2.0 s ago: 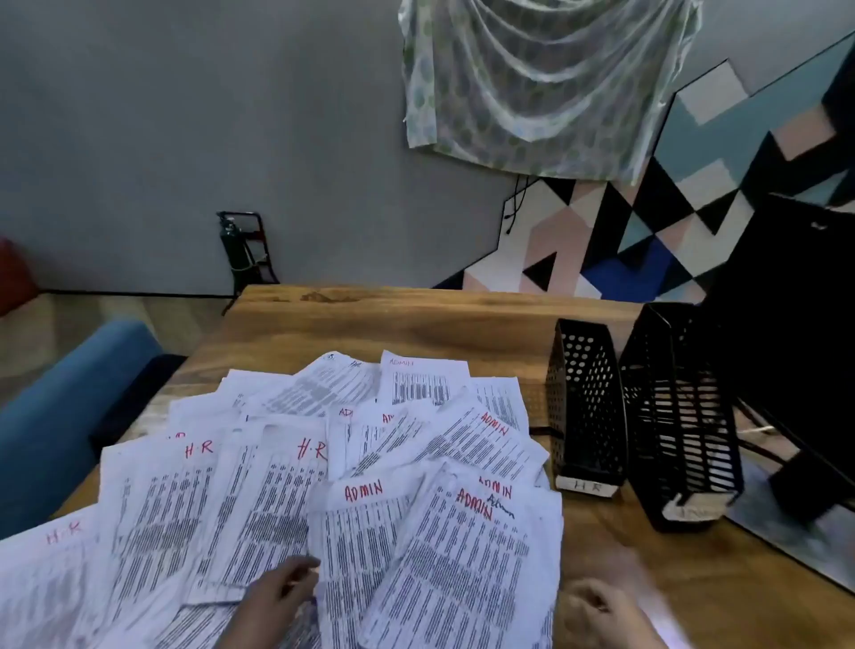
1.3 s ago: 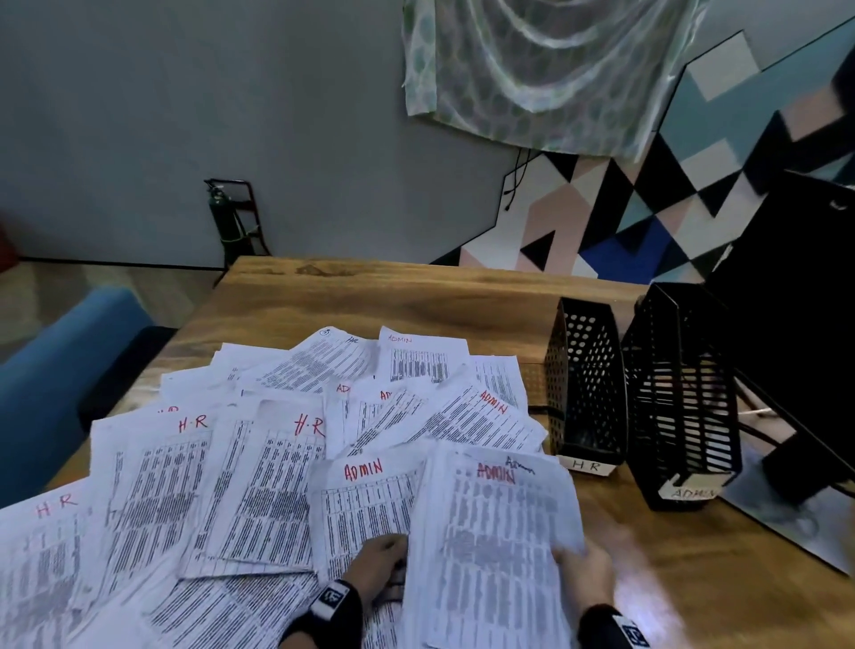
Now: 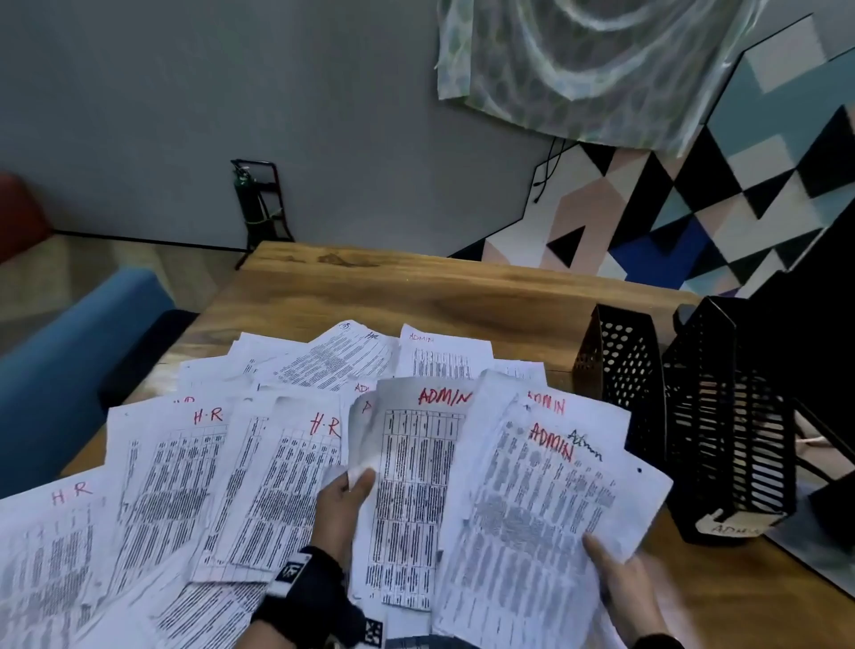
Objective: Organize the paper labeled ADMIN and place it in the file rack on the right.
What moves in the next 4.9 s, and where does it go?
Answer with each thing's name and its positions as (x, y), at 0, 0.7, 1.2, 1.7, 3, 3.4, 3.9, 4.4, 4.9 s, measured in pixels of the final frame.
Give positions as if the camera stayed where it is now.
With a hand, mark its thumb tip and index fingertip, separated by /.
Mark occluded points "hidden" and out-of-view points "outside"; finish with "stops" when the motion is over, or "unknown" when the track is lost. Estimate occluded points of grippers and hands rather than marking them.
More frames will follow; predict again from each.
stack of ADMIN papers: (514, 515) (496, 448) (481, 487) outside (725, 417) stops
stack of ADMIN papers: hidden hidden hidden (425, 541) (425, 541) (432, 594) (480, 540) (506, 508) (497, 535)
left hand: (373, 474)/(380, 466) (439, 457)/(439, 452) (451, 447)/(453, 455) (532, 477)/(539, 457) (634, 490)/(657, 456) (377, 508)/(356, 470) (372, 501)/(361, 464) (419, 465)/(410, 457) (415, 485)/(413, 464)
right hand: (582, 527)/(583, 515) (533, 470)/(539, 454) (525, 479)/(522, 474) outside (750, 452)/(803, 448) (507, 537)/(507, 524) (530, 531)/(531, 529) (557, 510)/(567, 506) (548, 526)/(543, 517)

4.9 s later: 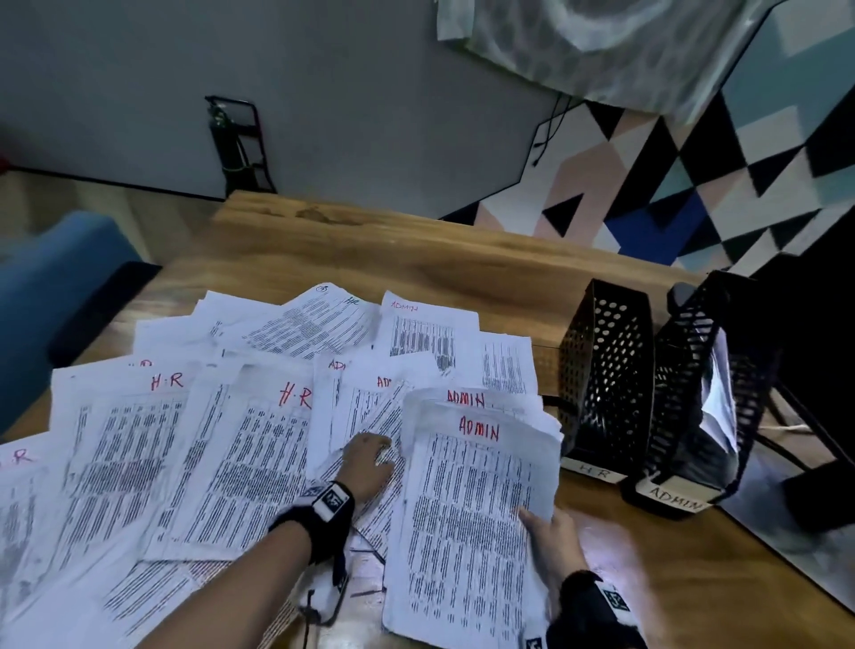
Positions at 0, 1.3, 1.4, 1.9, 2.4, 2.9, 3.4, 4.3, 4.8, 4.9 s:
stack of ADMIN papers: (470, 522) (460, 523) (464, 512) (451, 482) (452, 481) (442, 490) (437, 497) (434, 487) (445, 473) (454, 432)
left hand: (389, 462)/(388, 440) (390, 457)/(405, 440) (385, 447)/(399, 429) (383, 416)/(400, 427) (367, 427)/(354, 367) (380, 412)/(380, 448) (373, 418)/(381, 447) (383, 436)/(386, 430) (393, 413)/(376, 365) (384, 400)/(389, 378)
right hand: (524, 508)/(519, 499) (509, 506)/(510, 496) (515, 489)/(515, 480) (527, 444)/(528, 433) (550, 453)/(547, 451) (524, 444)/(539, 454) (521, 437)/(559, 400) (506, 462)/(508, 468) (498, 442)/(511, 424) (515, 425)/(530, 407)

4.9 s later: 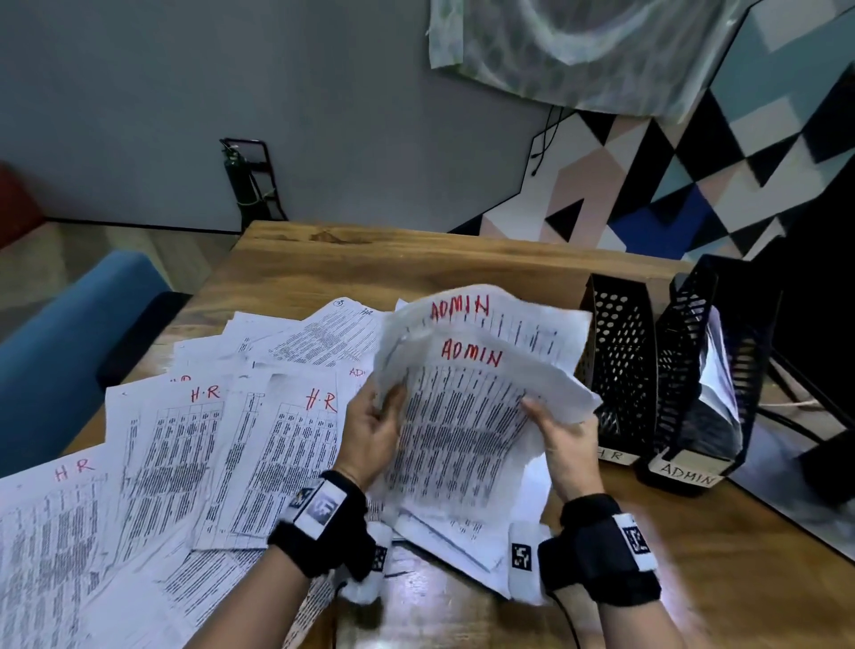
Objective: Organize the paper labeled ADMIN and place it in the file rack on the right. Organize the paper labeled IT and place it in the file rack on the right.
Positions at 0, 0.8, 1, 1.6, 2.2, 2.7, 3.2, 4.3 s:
stack of ADMIN papers: (465, 408) (494, 416) (735, 332) outside (726, 355) (707, 368) stops
stack of ADMIN papers: (468, 542) (468, 542) (468, 542) (468, 542) (468, 542) (477, 475) (441, 478) (473, 515)
left hand: (402, 386)/(404, 368) (444, 398)/(442, 412) (548, 377)/(542, 355) (716, 377)/(720, 392) (702, 370)/(705, 365) (388, 448)/(384, 438) (402, 449)/(392, 448) (419, 440)/(423, 442)
right hand: (522, 403)/(533, 384) (542, 416)/(538, 424) (769, 363)/(771, 373) outside (730, 425)/(741, 401) (528, 484)/(546, 470) (515, 471)/(500, 459) (553, 486)/(557, 483)

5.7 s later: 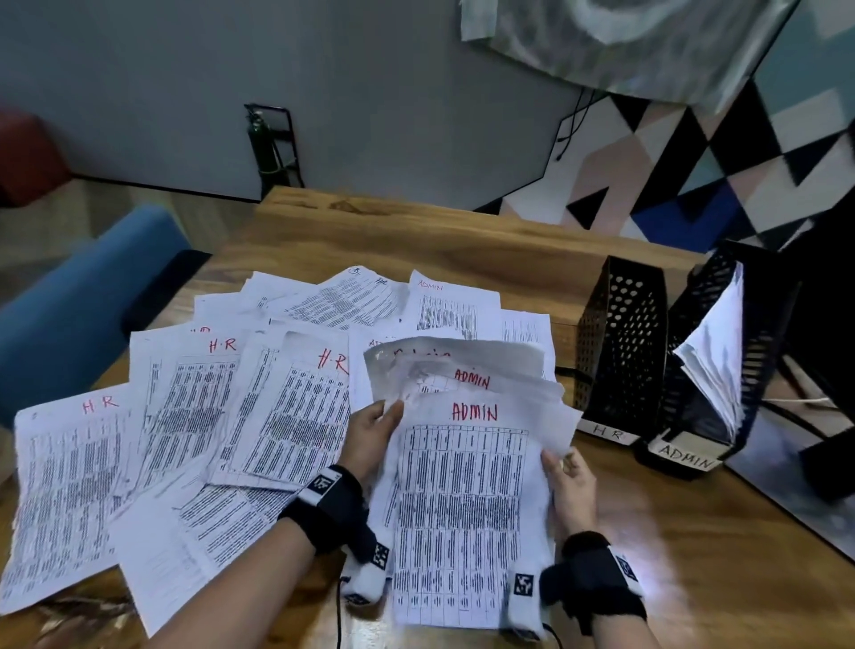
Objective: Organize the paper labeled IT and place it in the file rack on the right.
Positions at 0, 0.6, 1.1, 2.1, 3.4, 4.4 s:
stack of ADMIN papers: (461, 495) (460, 463) (454, 444) (468, 399) outside (719, 304)
left hand: (404, 402)/(419, 405) (382, 374)/(395, 379) (388, 380)/(392, 383) (418, 357)/(397, 307) (692, 334)/(643, 306) (711, 338)/(691, 342)
right hand: (543, 449)/(542, 447) (549, 438)/(557, 446) (546, 421)/(554, 429) (522, 369)/(532, 347) outside (737, 344)/(770, 326)

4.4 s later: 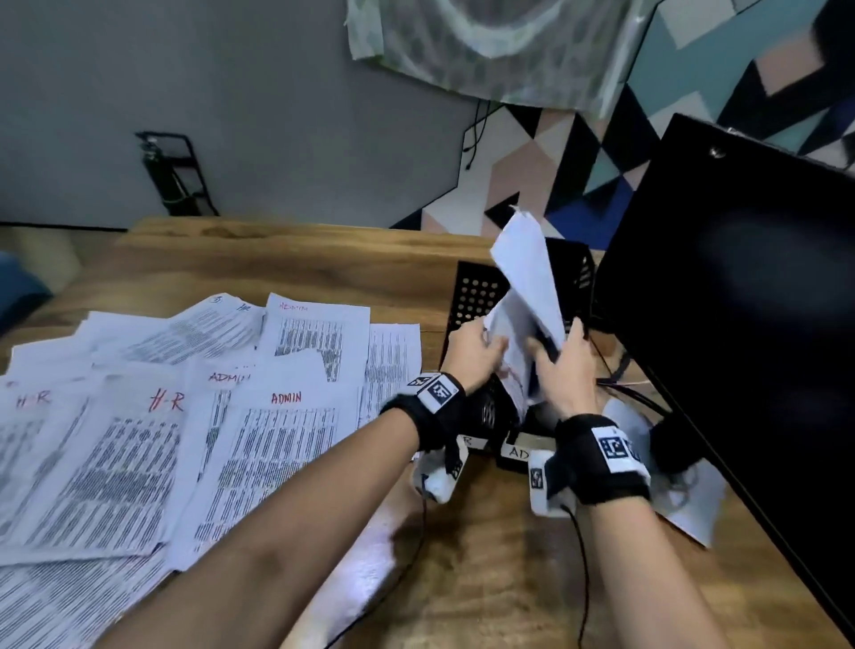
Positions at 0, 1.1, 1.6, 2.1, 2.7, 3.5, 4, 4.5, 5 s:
stack of ADMIN papers: (265, 462) (264, 473) (255, 506) (244, 509) (249, 525) (210, 419) (134, 440) (194, 432) (696, 212)
left hand: (508, 336)/(498, 342) (239, 451)/(240, 453) (201, 473)/(211, 476) (197, 446)/(204, 441) (200, 493)/(165, 428) (203, 412)/(225, 409) (162, 400)/(174, 375) (199, 419)/(196, 434) (493, 365)/(449, 336)
right hand: (534, 339)/(568, 318) (356, 446)/(366, 450) (368, 472)/(375, 468) (355, 475)/(382, 463) (382, 486)/(380, 471) (310, 423)/(349, 422) (283, 414)/(280, 399) (316, 448)/(294, 457) (776, 278)/(756, 272)

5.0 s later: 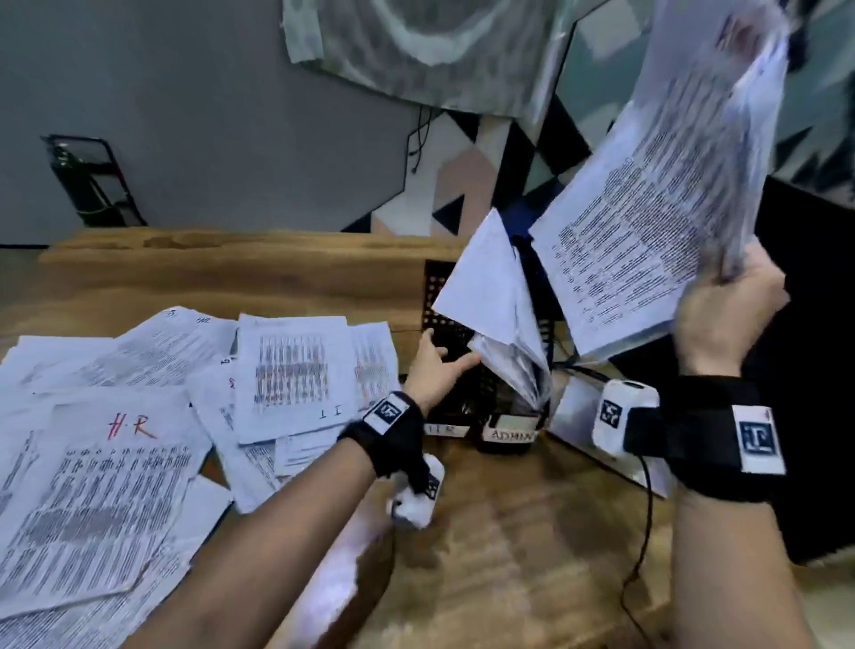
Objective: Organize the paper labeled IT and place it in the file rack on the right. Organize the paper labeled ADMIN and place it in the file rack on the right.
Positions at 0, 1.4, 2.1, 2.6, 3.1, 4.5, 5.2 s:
stack of ADMIN papers: (661, 201) (493, 279) (499, 296) (495, 298) (521, 308) (509, 317) (526, 338)
left hand: (479, 351)/(433, 330) (490, 278)/(501, 302) (517, 312)/(509, 320) (483, 287)/(479, 287) (505, 294)/(484, 293) (512, 321)/(493, 307) (228, 421)/(218, 408)
right hand: (717, 254)/(700, 251) (547, 339)/(548, 316) (500, 399)/(517, 371) (508, 335)/(536, 300) (572, 306)/(561, 308) (508, 383)/(537, 342) (353, 407)/(389, 380)

